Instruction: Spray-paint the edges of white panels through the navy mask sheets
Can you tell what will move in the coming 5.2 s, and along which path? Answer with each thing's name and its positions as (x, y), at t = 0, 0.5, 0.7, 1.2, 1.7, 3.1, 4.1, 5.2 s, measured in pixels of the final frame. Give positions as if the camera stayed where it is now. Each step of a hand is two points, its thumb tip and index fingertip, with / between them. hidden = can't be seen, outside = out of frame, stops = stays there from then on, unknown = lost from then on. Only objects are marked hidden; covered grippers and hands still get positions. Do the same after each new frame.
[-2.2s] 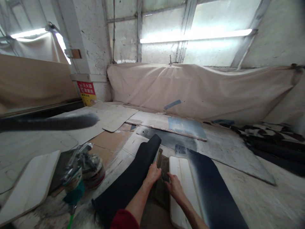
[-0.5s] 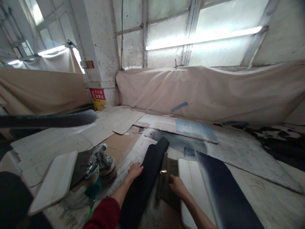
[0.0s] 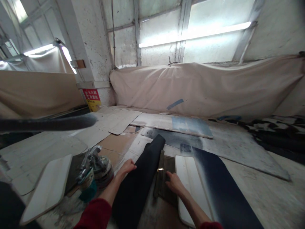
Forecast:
black mask sheet: (141, 179) (139, 179) (140, 180) (142, 180) (142, 182) (146, 194) hidden (149, 191)
white panel with olive fabric flap: (182, 186) (182, 186) (182, 186) (184, 185) (185, 185) (191, 187) stops
left hand: (136, 166)/(134, 165) (134, 167)/(137, 162) (141, 165)/(144, 158) (156, 171)/(159, 166) (158, 173)/(162, 167) (182, 224)/(184, 202) unknown
right hand: (169, 183)/(167, 173) (170, 184)/(165, 176) (172, 182)/(166, 175) (182, 183)/(179, 179) (179, 186)/(176, 181) (183, 186)/(182, 184) (180, 186)/(180, 181) (186, 199)/(182, 189)

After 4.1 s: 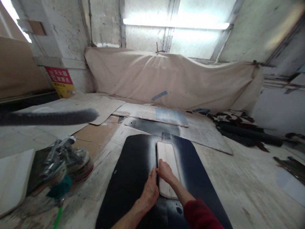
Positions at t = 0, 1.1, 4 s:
black mask sheet: hidden (130, 178) (141, 166)
right hand: (159, 169)/(159, 165) (164, 179)/(161, 172) (163, 174)/(160, 176)

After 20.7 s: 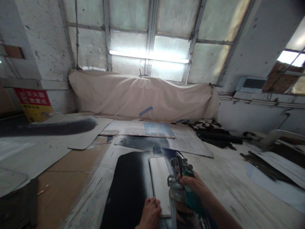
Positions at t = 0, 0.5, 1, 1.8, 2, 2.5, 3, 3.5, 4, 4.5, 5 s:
spray gun with paint cup and teal handle: (182, 177) (187, 178) (194, 184) (214, 208) (220, 220) outside outside outside outside outside outside
left hand: (162, 220)/(164, 212) (161, 223)/(164, 213) (161, 221)/(164, 210) (162, 218)/(165, 208) (161, 214)/(166, 210) (154, 209)/(163, 202) (122, 209)/(132, 199) outside/(99, 219) outside/(88, 227) outside/(85, 228) outside
right hand: (182, 181)/(181, 178) (189, 178)/(187, 177) (197, 184)/(195, 185) (219, 211)/(214, 208) (227, 225)/(220, 220) outside outside outside outside outside outside

